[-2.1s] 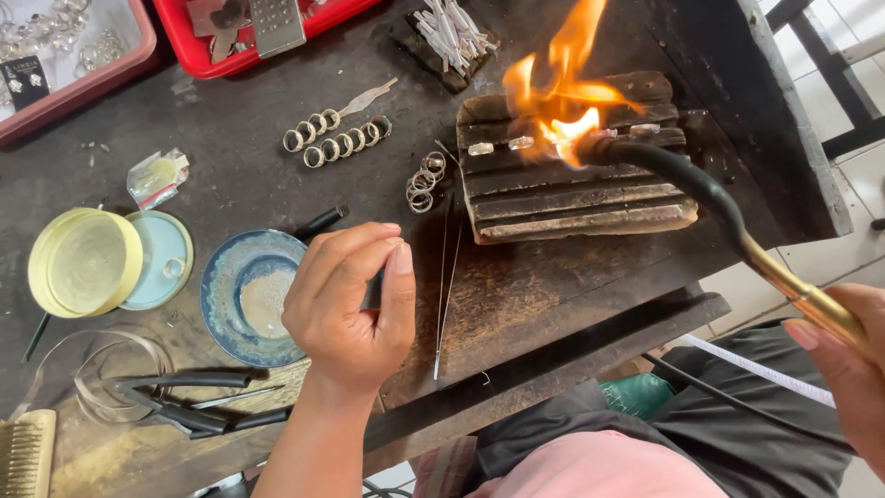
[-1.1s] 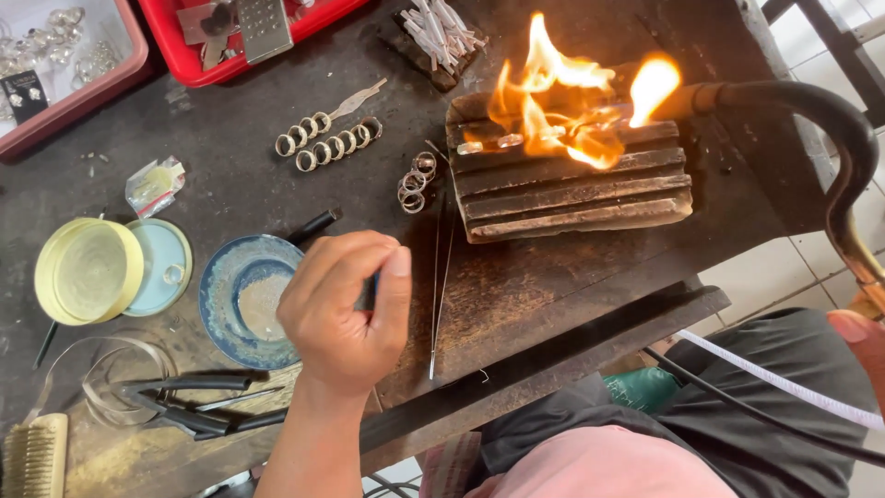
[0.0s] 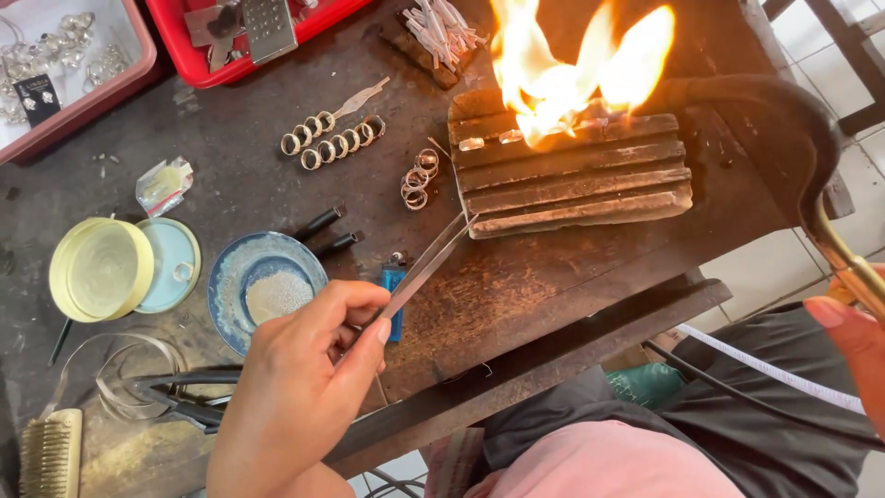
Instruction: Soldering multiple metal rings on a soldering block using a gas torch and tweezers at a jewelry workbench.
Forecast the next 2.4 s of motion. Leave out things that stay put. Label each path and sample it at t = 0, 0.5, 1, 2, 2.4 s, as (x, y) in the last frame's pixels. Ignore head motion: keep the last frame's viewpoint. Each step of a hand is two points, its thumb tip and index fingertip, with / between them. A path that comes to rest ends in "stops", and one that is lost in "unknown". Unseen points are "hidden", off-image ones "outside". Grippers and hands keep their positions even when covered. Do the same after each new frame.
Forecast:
gas torch with curved black neck and brass handle: (810, 208) (793, 220) hidden hidden (755, 216)
long steel tweezers: (412, 281) (410, 268) (420, 261) (430, 254) (434, 273)
left hand: (386, 329)/(388, 308) (391, 287)/(389, 276) (415, 264)/(406, 254) (442, 260)/(425, 237) (447, 270)/(437, 246)

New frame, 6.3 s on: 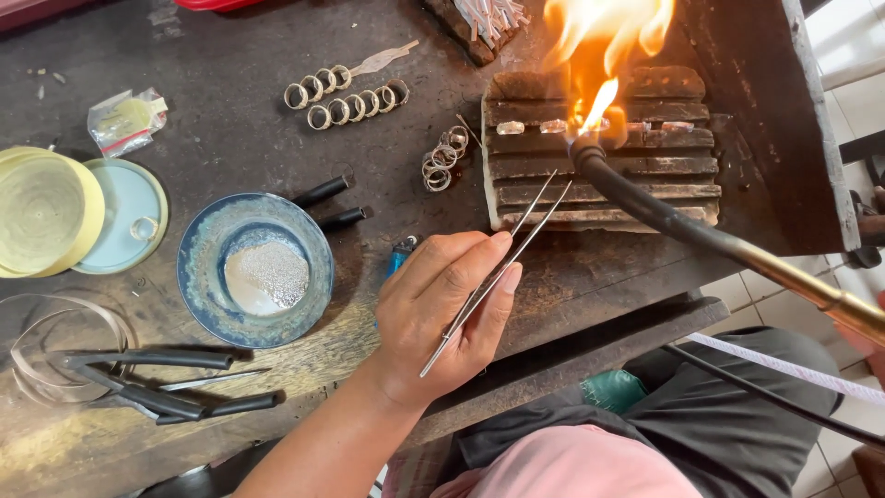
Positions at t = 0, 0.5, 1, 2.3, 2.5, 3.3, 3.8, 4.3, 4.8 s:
gas torch with curved black neck and brass handle: hidden hidden hidden (761, 225) (759, 221) (761, 232) (765, 227) (734, 241) (765, 236)
long steel tweezers: (492, 277) (488, 278) (504, 271) (544, 246) (542, 246) (530, 254) (501, 267) (496, 283) (502, 289)
left hand: (511, 270)/(508, 242) (506, 273)/(503, 245) (518, 269)/(514, 242) (546, 255)/(541, 231) (546, 255)/(539, 232) (537, 259)/(531, 233) (514, 269)/(504, 248) (511, 282)/(503, 257) (517, 286)/(510, 266)

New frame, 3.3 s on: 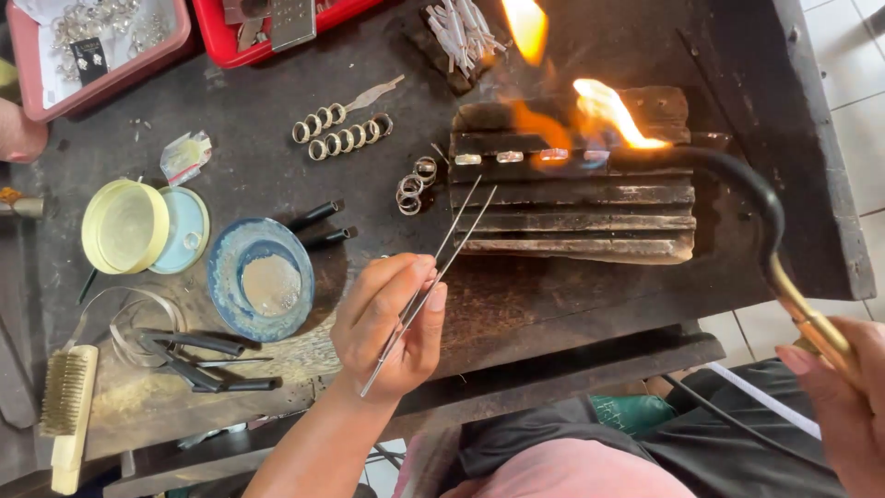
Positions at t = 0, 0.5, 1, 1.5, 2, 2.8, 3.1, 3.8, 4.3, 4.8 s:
gas torch with curved black neck and brass handle: (770, 263) (735, 263) (690, 277) (720, 275) (754, 299) (713, 285) (747, 310) (719, 304) (710, 289) (725, 302)
long steel tweezers: (426, 286) (398, 297) (386, 312) (393, 316) (392, 310) (393, 311) (393, 312) (393, 310) (397, 308) (399, 307)
left hand: (435, 291)/(428, 267) (410, 299)/(399, 280) (401, 311)/(389, 290) (410, 314)/(395, 297) (411, 308)/(392, 290) (410, 308)/(393, 289) (409, 309)/(395, 292) (409, 309)/(396, 290) stops
right hand: (791, 354)/(808, 326) (728, 362)/(743, 364) (700, 382)/(720, 366) (718, 376)/(734, 380) (726, 394)/(745, 387) (699, 378)/(707, 390) (714, 389)/(720, 388) (701, 393)/(709, 406) (697, 378)/(708, 380) (705, 391)/(716, 393)

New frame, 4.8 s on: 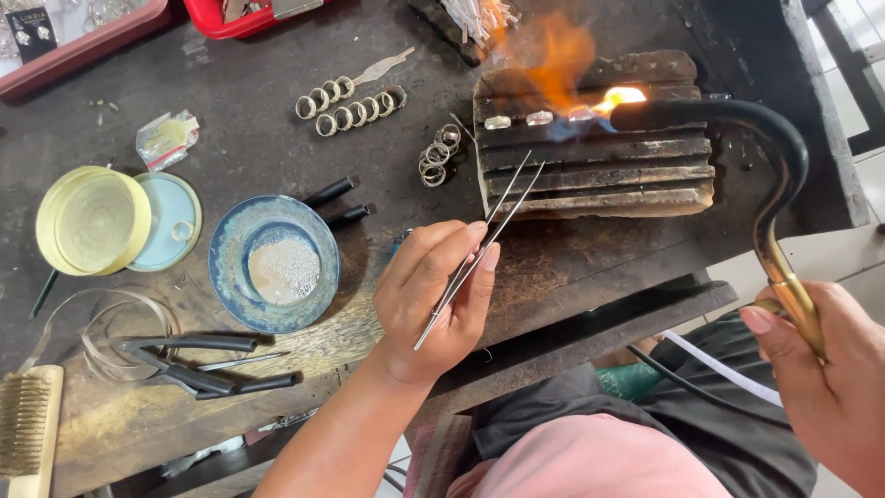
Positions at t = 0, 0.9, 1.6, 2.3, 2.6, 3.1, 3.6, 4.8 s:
gas torch with curved black neck and brass handle: (763, 232) (746, 230) (756, 225) (739, 187) (757, 218) (790, 217) (722, 217) (765, 218)
right hand: (757, 316)/(761, 320) (755, 312)/(762, 317) (771, 318)/(780, 314) (760, 282)/(770, 266) (767, 308)/(778, 297) (791, 301)/(808, 291) (765, 310)/(772, 291) (797, 304)/(814, 276)

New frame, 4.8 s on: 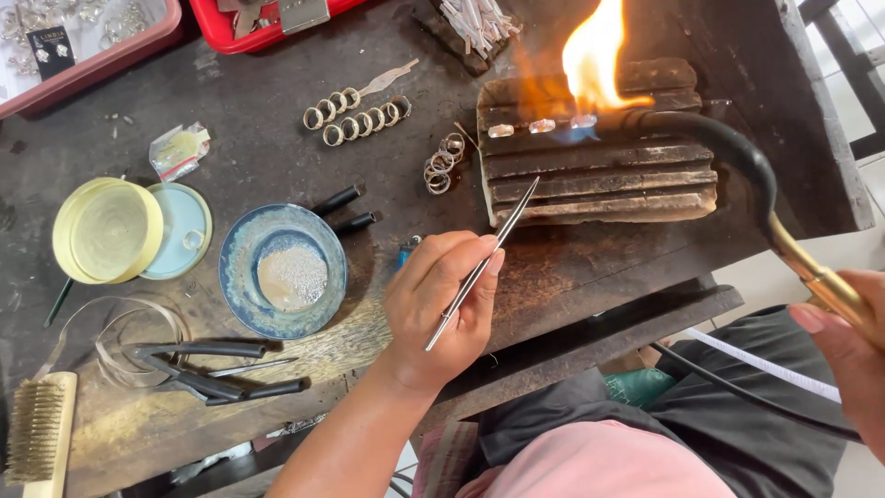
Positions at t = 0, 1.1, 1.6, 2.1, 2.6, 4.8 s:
gas torch with curved black neck and brass handle: (767, 221) hidden hidden (826, 200) (770, 217) (731, 161)
long steel tweezers: (481, 264) (478, 266) (492, 269) (486, 247) (481, 243) (475, 252)
left hand: (494, 259)/(490, 244) (495, 261)/(482, 243) (506, 263)/(497, 254) (493, 256)/(485, 231) (488, 253)/(477, 231) (484, 257)/(473, 239)

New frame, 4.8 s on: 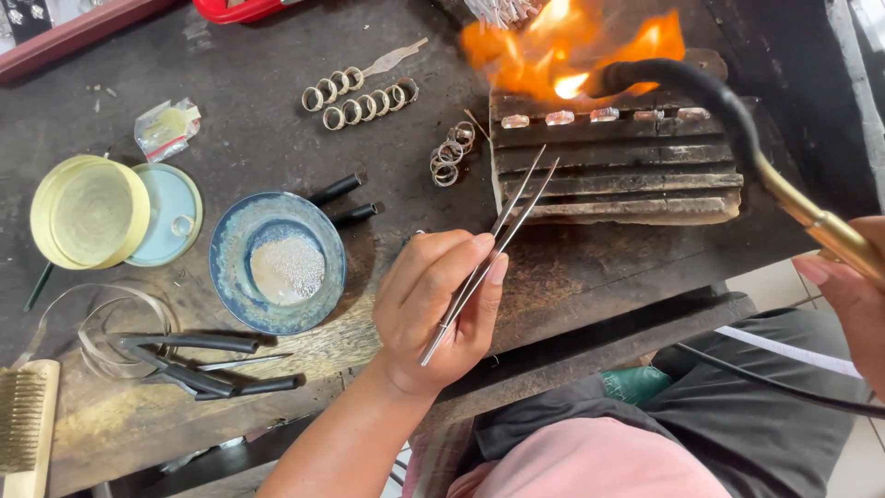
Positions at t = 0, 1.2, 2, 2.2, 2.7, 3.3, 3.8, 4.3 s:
gas torch with curved black neck and brass handle: (755, 163) (755, 227) (764, 178) (791, 204) (767, 230) (703, 201) (804, 213) outside
right hand: (809, 254)/(827, 240) (795, 317)/(811, 289) (811, 273)/(845, 241) (818, 296)/(839, 274) (815, 318)/(835, 294) (788, 291)/(813, 279) (805, 300)/(820, 296) (853, 326)/(847, 326)

